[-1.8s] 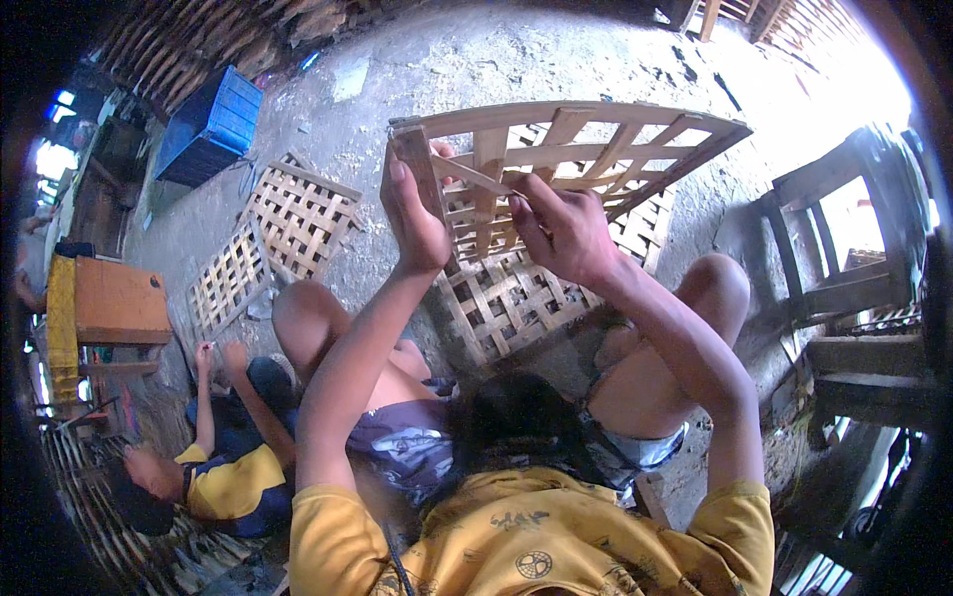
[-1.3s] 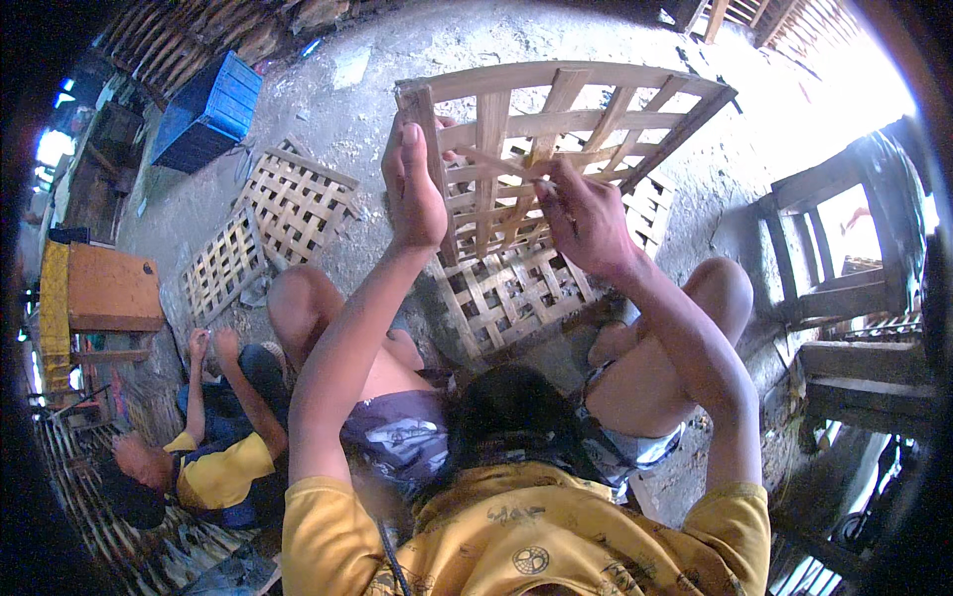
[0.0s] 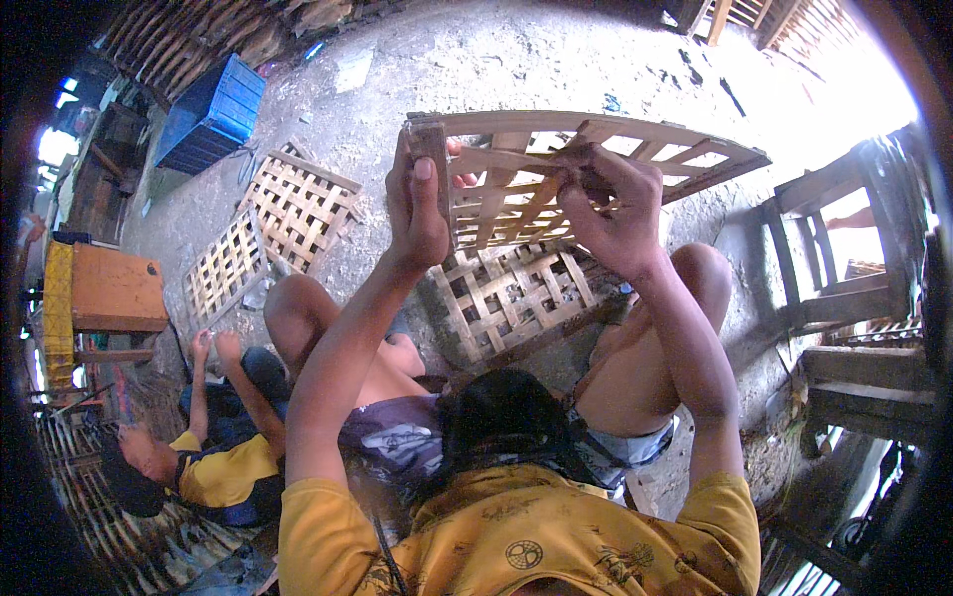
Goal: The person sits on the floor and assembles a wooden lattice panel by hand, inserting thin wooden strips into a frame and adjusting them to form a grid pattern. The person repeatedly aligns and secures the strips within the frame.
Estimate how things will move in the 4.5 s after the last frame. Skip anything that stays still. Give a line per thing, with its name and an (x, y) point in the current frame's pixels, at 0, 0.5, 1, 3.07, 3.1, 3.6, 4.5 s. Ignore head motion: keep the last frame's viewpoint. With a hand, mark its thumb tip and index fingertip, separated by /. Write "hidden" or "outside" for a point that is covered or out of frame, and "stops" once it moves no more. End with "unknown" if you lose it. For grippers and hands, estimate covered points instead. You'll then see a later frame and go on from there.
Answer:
woven wooden lattice panel: (551, 171) (573, 170) (560, 161) (559, 164) (556, 165) (572, 159) (560, 156)
short thin wooden strip: (514, 161) (498, 195) hidden (586, 103) (554, 112) (486, 182) (494, 142)
left hand: (418, 159)/(445, 137) (427, 159)/(439, 143) (427, 138)/(424, 124) (438, 141)/(449, 128) (434, 142)/(450, 129) (434, 141)/(453, 124) (451, 120)/(457, 120)
right hand: (570, 177)/(556, 156) (540, 215)/(537, 195) (817, 229)/(832, 207) (613, 178)/(605, 140) (581, 196)/(573, 155) (515, 229)/(506, 175) unknown

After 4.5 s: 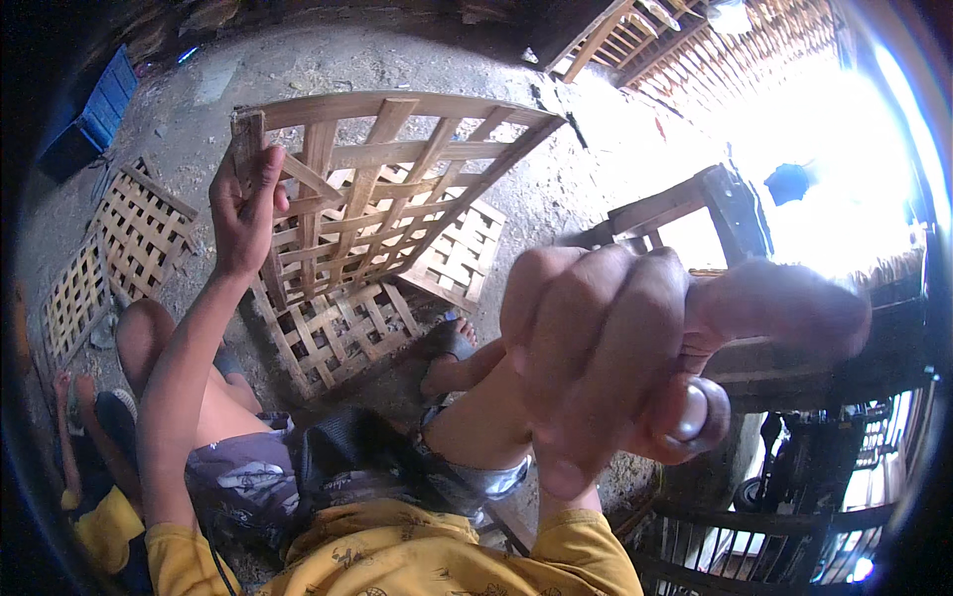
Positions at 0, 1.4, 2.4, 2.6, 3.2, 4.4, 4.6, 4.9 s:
woven wooden lattice panel: (372, 191) (343, 172) (347, 187) (319, 200) (358, 201) (347, 197) (357, 184) (366, 185)
short thin wooden strip: (310, 177) (291, 190) (358, 153) hidden hidden (341, 175) (309, 192) (291, 202)
left hand: (272, 154)/(280, 153) (270, 140)/(273, 133) (295, 153)/(304, 146) (268, 157)/(279, 152) (262, 148)/(274, 150) (221, 167)/(272, 169) (230, 167)/(282, 169) (228, 178)/(283, 168)
right hand: (697, 409)/(758, 203) (495, 225)/(390, 84) (371, 201)/(348, 177) (458, 164)/(445, 142) (608, 311)/(593, 287) (357, 213)/(355, 186) (331, 216)/(326, 191) (304, 227)/(297, 195)

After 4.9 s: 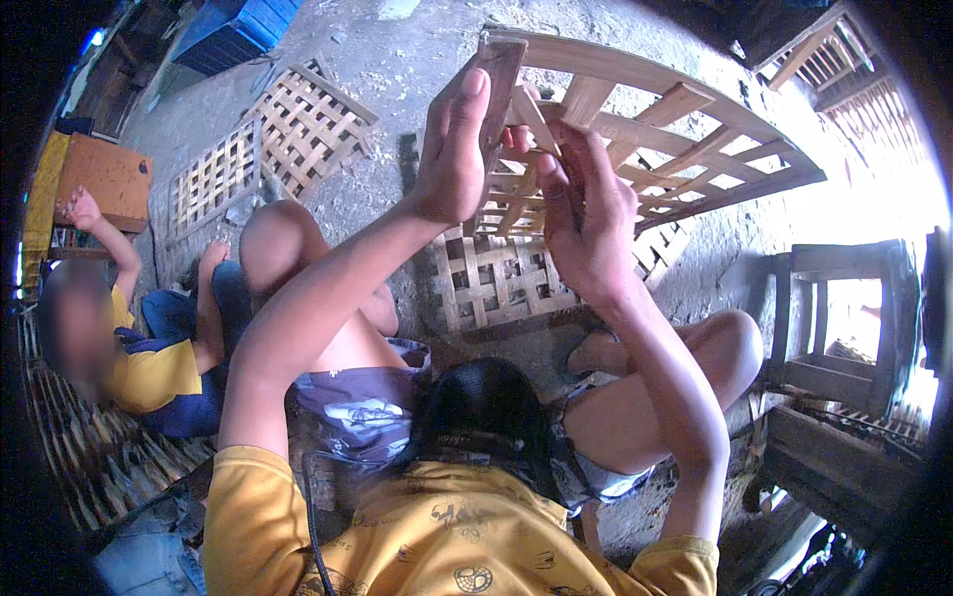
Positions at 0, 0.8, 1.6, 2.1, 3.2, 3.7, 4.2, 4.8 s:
woven wooden lattice panel: (633, 137) (585, 164) (584, 160) (577, 150) (543, 152) (542, 152) (549, 156) (554, 154)
short thin wooden strip: (539, 125) (493, 182) (494, 203) (504, 253) (498, 215) (513, 262) (501, 254) (511, 269)
left hand: (463, 73)/(527, 85) (423, 83)/(472, 109) (437, 61)/(485, 89) (443, 47)/(473, 76) (436, 47)/(466, 73) (442, 59)/(459, 66) (436, 63)/(448, 57) (442, 65)/(468, 86)
right hand: (547, 158)/(549, 119) (508, 218)/(507, 197) (507, 230)/(510, 208) (525, 275)/(513, 246) (509, 222)/(515, 229) (510, 266)/(516, 273) (495, 263)/(499, 269) (505, 279)/(506, 279)

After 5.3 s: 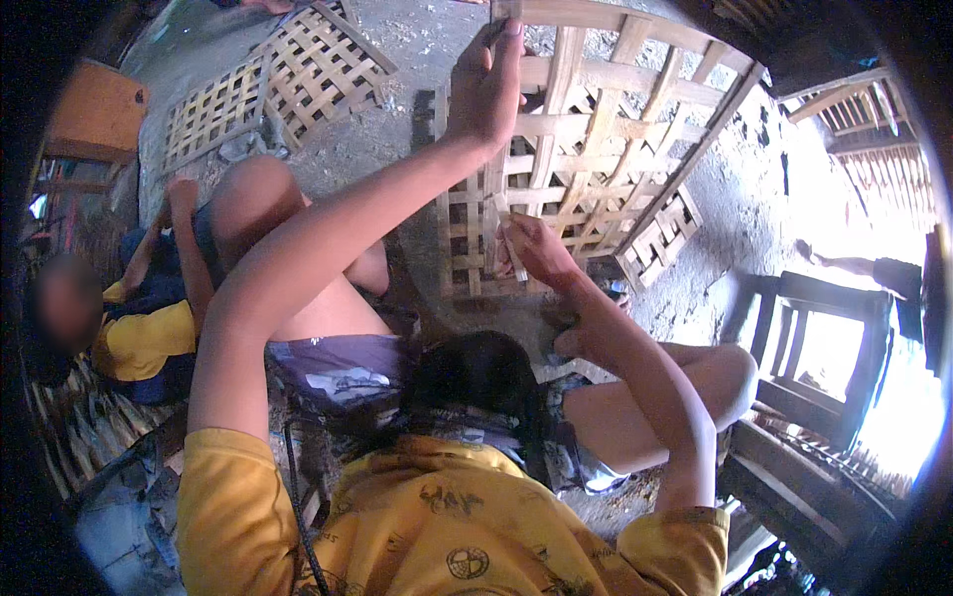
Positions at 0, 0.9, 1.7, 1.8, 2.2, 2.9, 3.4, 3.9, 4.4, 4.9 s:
woven wooden lattice panel: (599, 137) (623, 153) (527, 168) (511, 159) (510, 143) (602, 180) (587, 154) (591, 84) (615, 81) (619, 79)
short thin wooden strip: (509, 238) (528, 217) hidden hidden hidden hidden (737, 172) (686, 179) (691, 177) (729, 168)
left hand: (519, 25)/(523, 36) (572, 119)/(557, 96) (525, 124)/(470, 101) (549, 180)/(510, 160) (548, 131)/(542, 144) (594, 78)/(579, 61) (533, 25)/(517, 7) (614, 173)/(576, 50) (614, 202)/(606, 109) (613, 166)/(634, 117)
right hand: (502, 224)/(501, 243) (529, 217)/(531, 209) (560, 223)/(558, 213) (556, 228)/(552, 216) (560, 219)/(548, 206) (687, 191)/(683, 166) (735, 188)/(725, 165) (659, 190)/(657, 156) (644, 182)/(651, 150) (686, 159)/(691, 130)

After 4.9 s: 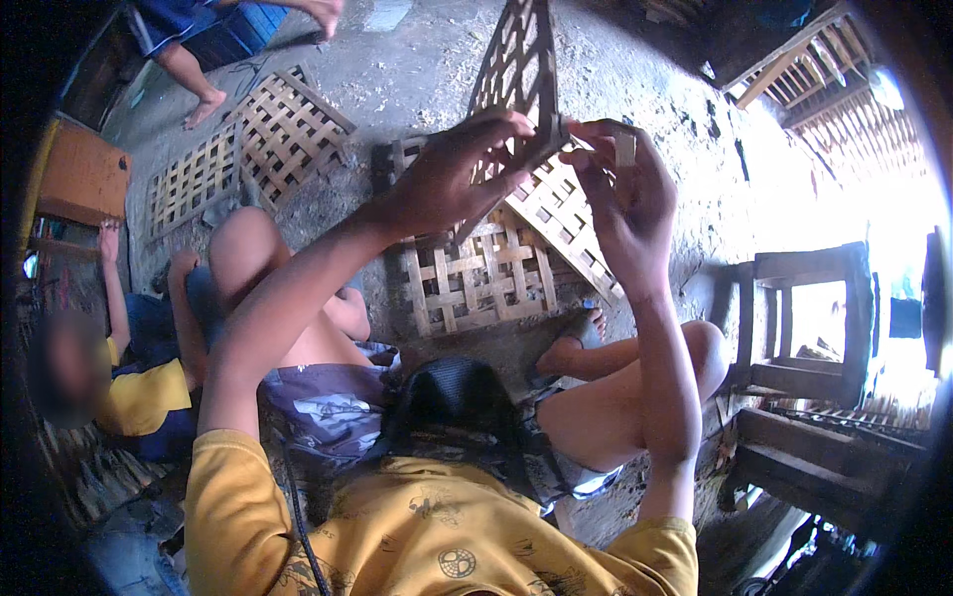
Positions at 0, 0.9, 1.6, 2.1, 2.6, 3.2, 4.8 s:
woven wooden lattice panel: (514, 104) (480, 164) (487, 167) (481, 172) (482, 166) (467, 154) (495, 175)
short thin wooden strip: (625, 152) (525, 180) (528, 156) (510, 148) (506, 161) (525, 179) (542, 175)
left hand: (527, 181)/(537, 134) (487, 103)/(488, 65) (494, 92)/(485, 62) (481, 79)/(479, 54) (480, 66)/(479, 48) (442, 52)/(439, 33) (517, 120)/(498, 75)
right hand: (582, 156)/(583, 130) (518, 187)/(522, 169) (548, 184)/(527, 136) (538, 192)/(513, 141) (532, 211)/(514, 163) (552, 207)/(538, 178) (567, 209)/(549, 181)

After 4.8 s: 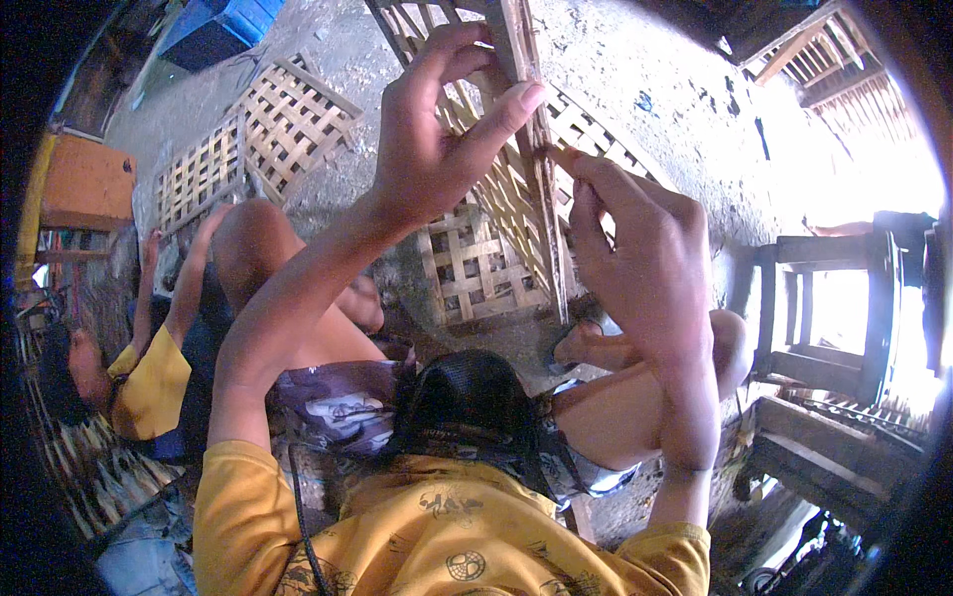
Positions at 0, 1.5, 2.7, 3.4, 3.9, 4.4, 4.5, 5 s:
woven wooden lattice panel: (506, 156) (487, 136) (479, 128) (481, 128) (481, 133) (480, 134) (483, 135) (487, 114)
short thin wooden strip: (560, 155) (564, 154) (607, 137) (540, 127) (551, 147) (548, 143) (550, 144) (562, 144)
left hand: (529, 94)/(505, 43) (513, 73)/(479, 25) (489, 51)/(466, 15) (495, 69)/(476, 25) (500, 73)/(479, 26) (503, 79)/(482, 22) (508, 81)/(487, 24) (550, 109)/(527, 47)
right hand: (589, 194)/(568, 162) (679, 159)/(631, 111) (614, 164)/(614, 142) (577, 175)/(560, 144) (581, 188)/(558, 151) (580, 194)/(561, 159) (579, 195)/(562, 158) (570, 187)/(567, 153)

